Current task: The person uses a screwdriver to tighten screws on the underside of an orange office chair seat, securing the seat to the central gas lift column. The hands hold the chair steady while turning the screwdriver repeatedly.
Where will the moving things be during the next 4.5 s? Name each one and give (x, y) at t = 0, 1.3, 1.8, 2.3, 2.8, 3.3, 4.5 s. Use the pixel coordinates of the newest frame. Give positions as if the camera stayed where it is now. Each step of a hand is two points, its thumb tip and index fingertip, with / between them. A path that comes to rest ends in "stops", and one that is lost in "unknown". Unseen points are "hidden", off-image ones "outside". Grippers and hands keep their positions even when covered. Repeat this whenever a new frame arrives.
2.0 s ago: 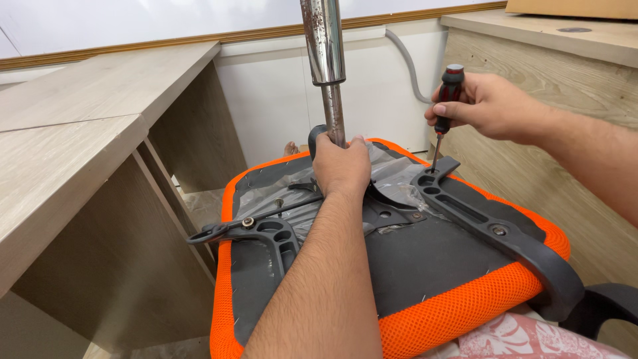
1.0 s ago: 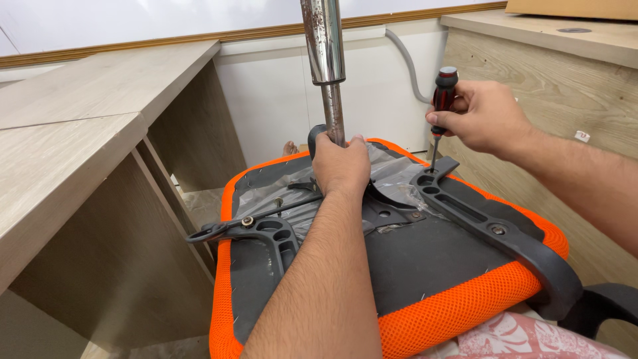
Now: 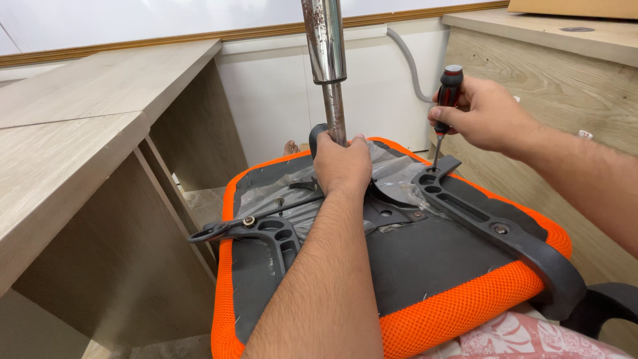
right hand: (434, 112)/(436, 105) (439, 105)/(437, 100) (439, 100)/(444, 98) (420, 101)/(424, 105) (417, 84)/(436, 96) (432, 80)/(450, 90) (443, 68)/(452, 86)

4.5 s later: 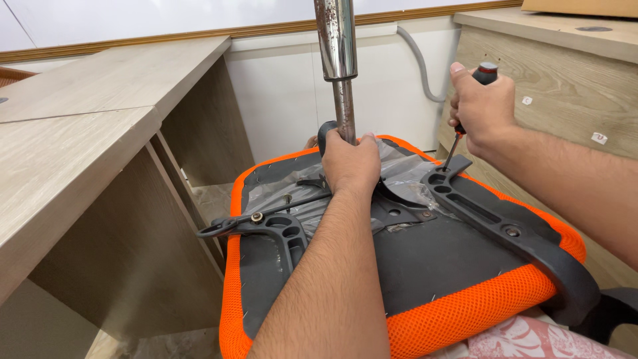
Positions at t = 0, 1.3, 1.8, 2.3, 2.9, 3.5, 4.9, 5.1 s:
red and black screwdriver: (466, 118) (455, 117) (458, 112) (446, 106) (447, 110) (450, 111) (473, 104) (470, 105)
left hand: (369, 136)/(348, 136) (370, 134)/(349, 135) (362, 129)/(344, 134) (362, 110)/(349, 127) (360, 114)/(348, 130) (368, 118)/(346, 130) (381, 121)/(355, 123) (379, 123)/(355, 123)
right hand: (455, 67)/(464, 85) (428, 81)/(448, 96) (439, 77)/(452, 86) (429, 78)/(447, 90) (419, 74)/(436, 85) (426, 71)/(438, 85) (456, 54)/(480, 73) (450, 56)/(476, 75)

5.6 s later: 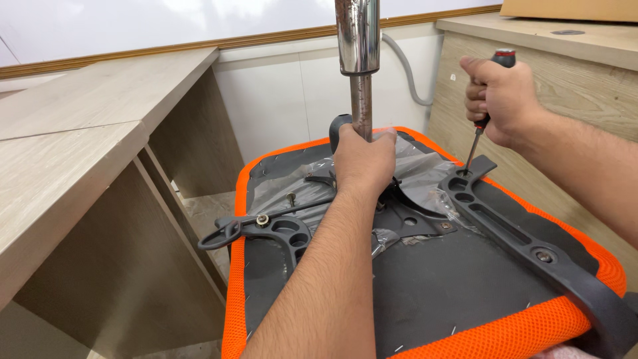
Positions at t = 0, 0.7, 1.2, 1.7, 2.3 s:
right hand: (463, 60)/(492, 81) (458, 65)/(484, 86) (449, 72)/(474, 87) (474, 46)/(500, 69) (467, 60)/(486, 82)

